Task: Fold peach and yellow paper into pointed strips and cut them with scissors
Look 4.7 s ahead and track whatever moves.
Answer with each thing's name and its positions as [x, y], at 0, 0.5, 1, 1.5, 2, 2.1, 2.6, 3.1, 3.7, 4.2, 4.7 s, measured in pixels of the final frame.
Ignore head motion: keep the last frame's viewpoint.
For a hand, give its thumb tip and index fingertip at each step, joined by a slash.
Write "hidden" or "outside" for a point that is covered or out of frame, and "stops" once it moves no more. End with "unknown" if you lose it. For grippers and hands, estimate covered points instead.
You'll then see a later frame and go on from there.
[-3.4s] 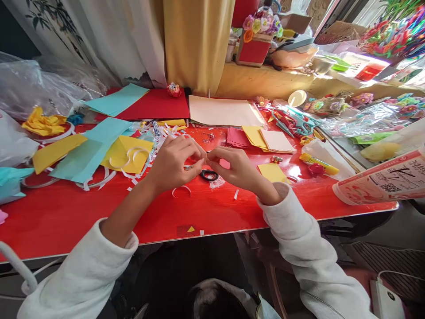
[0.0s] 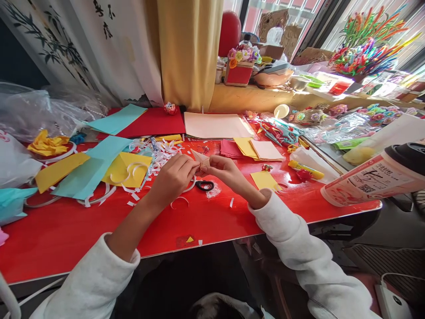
left hand: [196, 169]/[199, 167] [195, 165]/[198, 165] [192, 159]/[188, 150] [199, 164]/[197, 154] [196, 160]/[193, 154] [194, 158]/[189, 149] [192, 162]/[191, 149] [192, 167]/[198, 163] [195, 170]/[200, 167] [194, 171]/[198, 170] [194, 169]/[196, 168]
right hand: [204, 167]/[204, 172] [205, 167]/[204, 171] [202, 166]/[199, 169] [202, 166]/[199, 170] [203, 165]/[200, 169] [203, 166]/[200, 170] [203, 165]/[199, 170] [204, 164]/[197, 169] stops

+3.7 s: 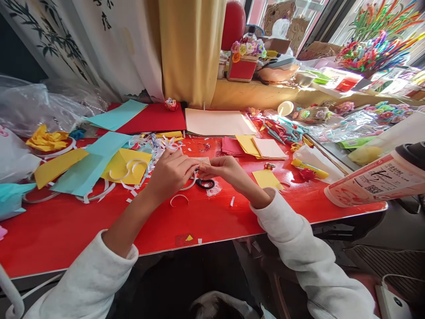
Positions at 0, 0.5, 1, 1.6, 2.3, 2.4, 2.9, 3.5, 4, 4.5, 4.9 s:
peach paper folded into a pointed strip: [202, 161] [201, 162] [202, 162] [203, 163] [203, 164] [203, 164] [204, 148] [197, 164] [195, 166] [194, 171] [198, 169]
left hand: [195, 168]/[200, 165] [194, 168]/[198, 167] [194, 166]/[196, 165] [196, 168]/[199, 166] [197, 168]/[199, 168] [197, 168]/[199, 169] [163, 141]/[160, 147] [188, 151]/[188, 142] [182, 146]/[190, 147] [188, 165]/[188, 165] [193, 166]/[197, 164]
right hand: [202, 166]/[198, 170] [201, 168]/[196, 172] [201, 168]/[195, 169] [203, 169]/[200, 173] [203, 168]/[200, 173] [203, 168]/[201, 173] [211, 154]/[205, 160] [200, 172]/[195, 174] [204, 165]/[197, 170] [201, 172]/[193, 175] [201, 167]/[197, 174]

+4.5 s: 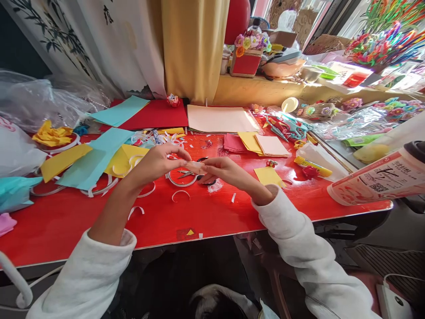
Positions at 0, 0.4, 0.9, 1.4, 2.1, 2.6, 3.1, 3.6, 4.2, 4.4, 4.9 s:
peach paper folded into a pointed strip: [195, 167] [199, 165] [200, 165] [198, 162] [200, 161] [201, 146] [197, 145] [195, 144] [191, 147] [193, 149] [209, 146]
left hand: [189, 161]/[189, 161] [194, 161]/[198, 160] [198, 161]/[201, 158] [194, 155]/[201, 151] [194, 157]/[197, 156] [194, 161]/[201, 161] [202, 153]/[205, 151] [197, 155]/[201, 152] [197, 154]/[200, 154] [195, 155]/[199, 154] [168, 147]/[168, 150]
right hand: [202, 168]/[194, 171] [202, 163]/[198, 170] [202, 164]/[200, 173] [204, 162]/[202, 169] [206, 159]/[204, 167] [214, 156]/[206, 152] [217, 161]/[204, 147] [214, 159]/[202, 147] [211, 161]/[200, 149] [208, 161]/[198, 150] [216, 149]/[208, 145]

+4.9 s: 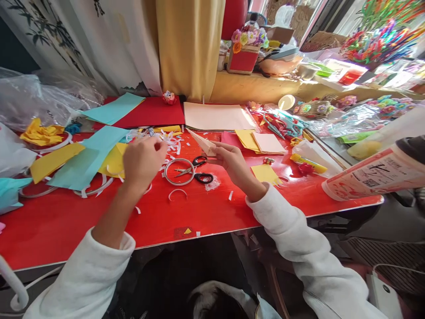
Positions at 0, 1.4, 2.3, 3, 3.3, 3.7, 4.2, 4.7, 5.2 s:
peach paper folded into a pointed strip: [204, 144] [315, 196] [310, 191] [307, 196] [307, 195] [301, 187] stops
left hand: [162, 146]/[162, 149] [245, 153]/[238, 141] [268, 147]/[260, 146] [264, 151]/[257, 148] [284, 161]/[282, 160] [288, 179]/[290, 178] [292, 177]/[289, 176] [299, 174]/[286, 175] [299, 172]/[285, 173]
right hand: [211, 147]/[203, 143] [308, 220]/[335, 199] [313, 192]/[320, 173] [298, 181]/[297, 182] [302, 180]/[298, 182] [305, 188]/[302, 181] [305, 189]/[297, 181] [304, 191]/[298, 182] [307, 197]/[302, 186]

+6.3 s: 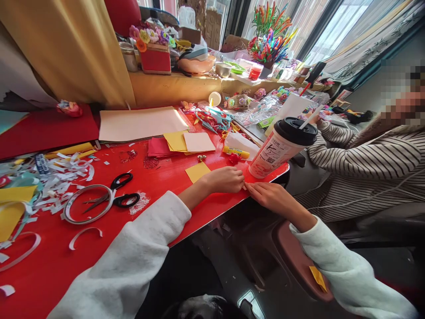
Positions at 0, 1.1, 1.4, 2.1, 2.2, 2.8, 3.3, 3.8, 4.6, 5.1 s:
peach paper folded into a pointed strip: [244, 186] [246, 185] [245, 185] [255, 173] [254, 175] [240, 177] [240, 177] [235, 175] stops
left hand: [241, 183]/[236, 185] [238, 184]/[236, 185] [238, 184]/[237, 185] [248, 171]/[247, 172] [250, 166]/[246, 174] [230, 165]/[231, 167] [229, 171]/[230, 172] [219, 152]/[221, 154] [200, 150]/[200, 150] [200, 151]/[197, 151]
right hand: [253, 191]/[245, 186] [255, 190]/[247, 185] [255, 189]/[247, 185] [266, 175]/[258, 172] [265, 177]/[258, 174] [254, 187]/[248, 182] [246, 178]/[245, 168] [242, 177]/[243, 175] stops

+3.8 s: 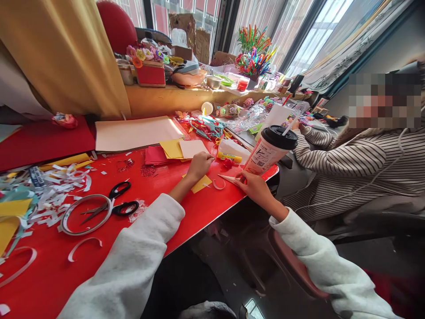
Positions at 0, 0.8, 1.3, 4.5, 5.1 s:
square peach paper sheet: [193, 148] [193, 148] [196, 148] outside [79, 183]
left hand: [214, 158]/[216, 160] [196, 156]/[196, 157] [196, 158]/[193, 157] outside [45, 192]/[61, 180]
right hand: [237, 181]/[237, 179] [237, 180]/[238, 179] [238, 181]/[239, 180] [70, 276]/[82, 243] [88, 182]/[95, 174]

